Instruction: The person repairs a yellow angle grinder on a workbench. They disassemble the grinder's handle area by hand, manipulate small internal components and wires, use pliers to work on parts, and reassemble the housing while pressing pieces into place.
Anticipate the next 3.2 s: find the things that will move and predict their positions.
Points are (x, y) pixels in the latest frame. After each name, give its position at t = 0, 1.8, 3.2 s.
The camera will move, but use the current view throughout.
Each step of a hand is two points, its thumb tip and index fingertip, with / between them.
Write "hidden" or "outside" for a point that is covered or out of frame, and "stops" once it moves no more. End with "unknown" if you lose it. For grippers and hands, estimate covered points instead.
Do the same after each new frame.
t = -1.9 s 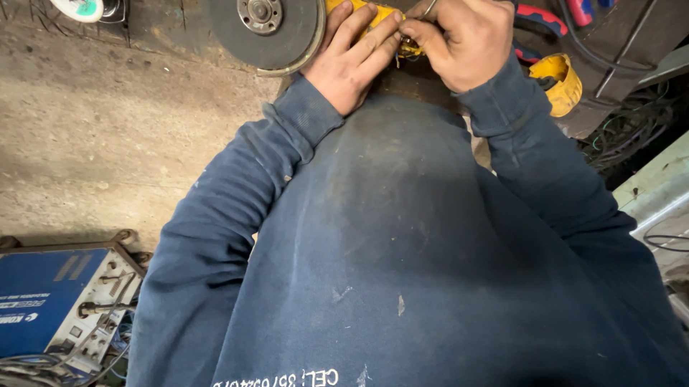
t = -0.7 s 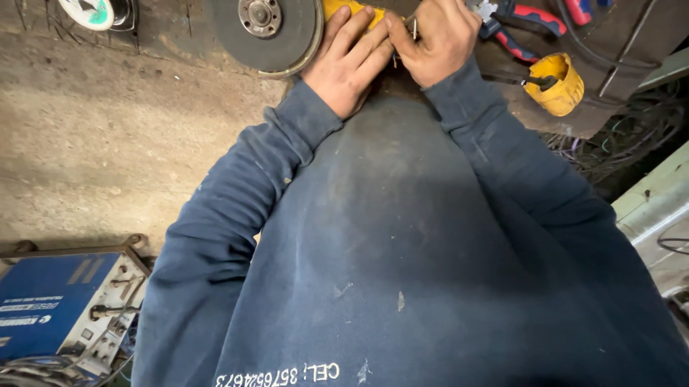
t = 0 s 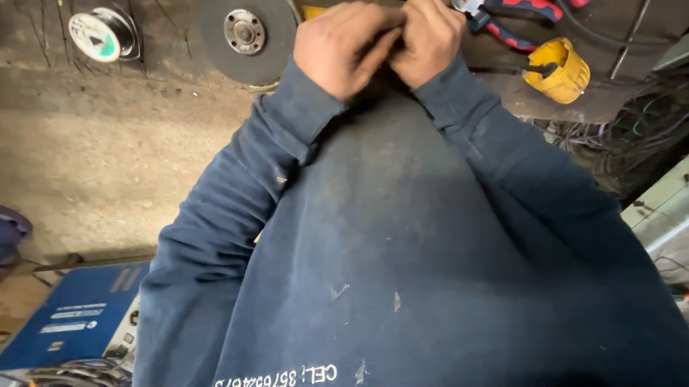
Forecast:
left hand: (392, 37)/(394, 15) (391, 40)/(392, 29) (379, 41)/(391, 25)
right hand: (391, 27)/(401, 18) (424, 51)/(396, 33) (389, 60)/(419, 40)

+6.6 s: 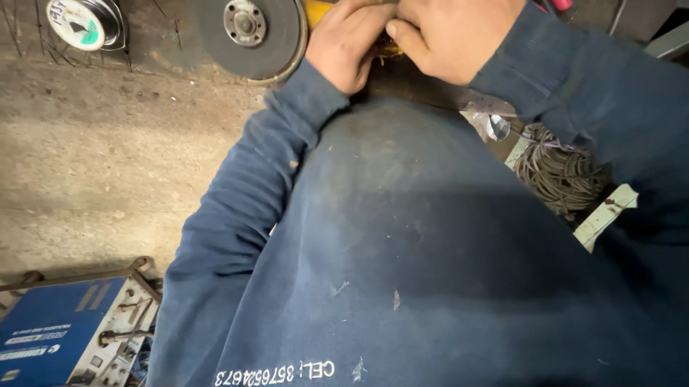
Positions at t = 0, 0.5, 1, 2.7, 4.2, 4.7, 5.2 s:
yellow angle grinder: (317, 14) (321, 18) (319, 20) (324, 27) (316, 18) (310, 11) (312, 31)
left hand: (371, 50)/(395, 16) (361, 73)/(379, 41) (360, 70)/(380, 34) (356, 83)/(379, 47) (363, 70)/(375, 35) (361, 57)/(371, 19) (348, 39)/(353, 35)
right hand: (398, 34)/(414, 28) (431, 48)/(399, 35) (423, 44)/(386, 32) (424, 29)/(404, 9) (393, 13)/(403, 22) outside/(376, 35) unknown

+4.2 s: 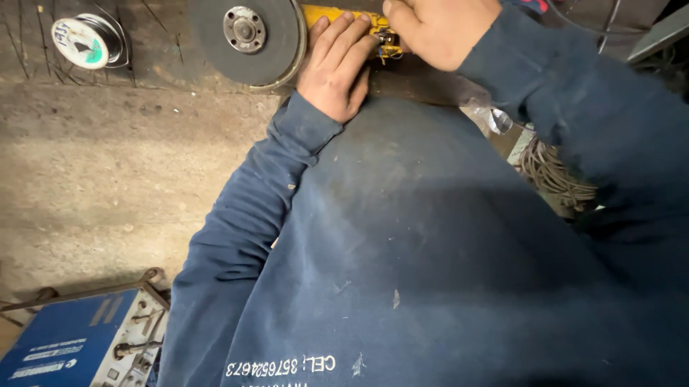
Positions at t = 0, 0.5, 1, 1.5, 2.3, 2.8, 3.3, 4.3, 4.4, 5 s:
yellow angle grinder: (314, 22) (308, 15) (311, 35) (294, 32) (290, 26) outside outside outside outside outside
thin bent metal pick: hidden hidden hidden hidden (128, 23) outside outside (144, 17) (139, 9) hidden
left hand: (364, 68)/(374, 34) (361, 56)/(369, 18) (347, 40)/(352, 35) (321, 148)/(326, 144) (155, 28)/(151, 17) outside outside (168, 24)/(165, 23) (160, 18)/(155, 13) (374, 106)/(376, 57)
right hand: (390, 10)/(400, 18) outside/(374, 33) unknown

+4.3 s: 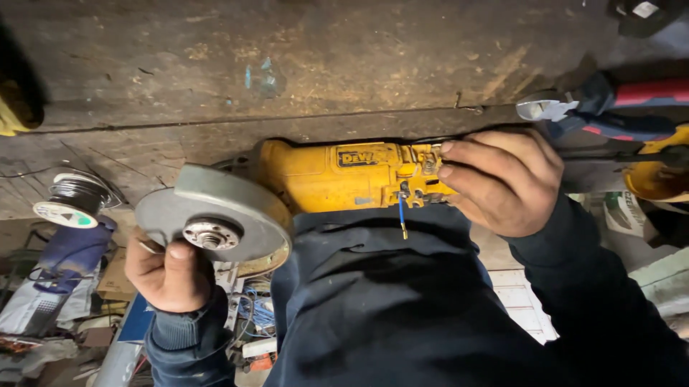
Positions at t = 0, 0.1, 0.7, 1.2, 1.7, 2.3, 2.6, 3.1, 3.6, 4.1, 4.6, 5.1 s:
yellow angle grinder: (299, 181) (302, 183) (335, 228) (330, 244) (327, 213) (324, 213) (325, 207) (337, 224) (340, 227) (341, 229) (336, 230) (335, 232)
thin bent metal pick: (148, 247) (139, 250) hidden hidden (441, 262) (436, 269) (430, 284) (466, 256) (448, 262) (475, 259) (459, 274) (443, 289)
left hand: (173, 249)/(168, 216) (163, 256)/(154, 220) (422, 327)/(424, 284) (403, 245)/(413, 239) (394, 232)/(408, 216) (393, 237)/(407, 211) (395, 237)/(410, 216) (401, 252)/(412, 243) (413, 251)/(411, 247) (414, 254)/(410, 255) stops
right hand: (445, 178)/(447, 169) (448, 181)/(448, 170) (421, 328)/(425, 316) (457, 254)/(468, 260) (456, 262)/(464, 274) (457, 271)/(460, 282) (459, 285)/(450, 294) (487, 260)/(486, 241) (469, 261)/(477, 265) (506, 264)/(505, 248) (458, 258)/(462, 272) (448, 269)/(442, 286)

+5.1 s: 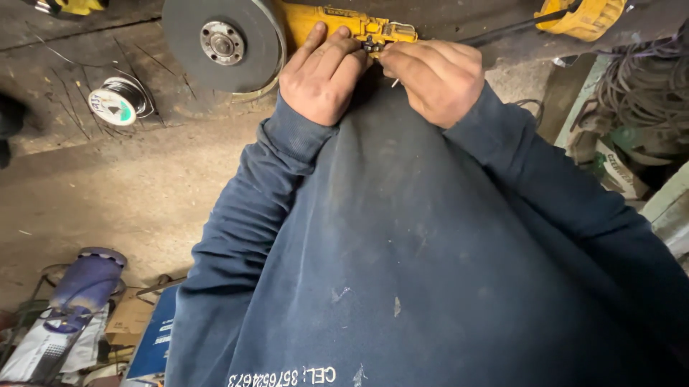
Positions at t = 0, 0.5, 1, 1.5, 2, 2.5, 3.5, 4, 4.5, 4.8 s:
yellow angle grinder: (297, 26) (296, 26) (293, 28) (293, 28) (291, 28) (291, 24) (282, 18) stops
thin bent metal pick: (395, 82) (403, 79) (390, 83) (388, 76) (395, 54) (373, 67) (376, 48) hidden hidden hidden
left hand: (366, 60)/(360, 51) (363, 63)/(359, 52) (363, 61)/(356, 50) (361, 63)/(358, 51) (367, 62)/(355, 53) (364, 62)/(354, 53) (370, 37)/(360, 22) (360, 42)/(359, 25) (360, 41)/(362, 26) (358, 43)/(367, 23)
right hand: (398, 65)/(389, 54) (402, 64)/(393, 52) (391, 65)/(378, 55) (390, 59)/(379, 51) (399, 42)/(387, 36) (379, 61)/(366, 41) (367, 46)/(400, 30) (361, 51)/(398, 35) (375, 41)/(385, 23) (377, 46)/(405, 28)

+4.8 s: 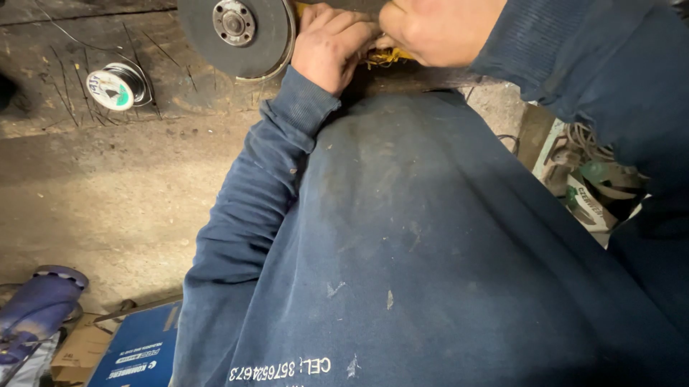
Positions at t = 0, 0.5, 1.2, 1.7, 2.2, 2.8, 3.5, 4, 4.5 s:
yellow angle grinder: (303, 17) (303, 18) (305, 18) (322, 15) stops
left hand: (366, 47)/(376, 29) (364, 45)/(374, 26) (369, 44)/(375, 27) (357, 83)/(363, 54) (370, 106)/(381, 67) (372, 104)/(384, 68) (368, 98)/(380, 61) (367, 101)/(380, 61) (362, 84)/(379, 54)
right hand: (387, 45)/(413, 30) (380, 41)/(420, 32) (382, 43)/(413, 46) (479, 26)/(485, 35) (465, 64)/(471, 82) (457, 70)/(466, 84) (456, 79)/(464, 89) stops

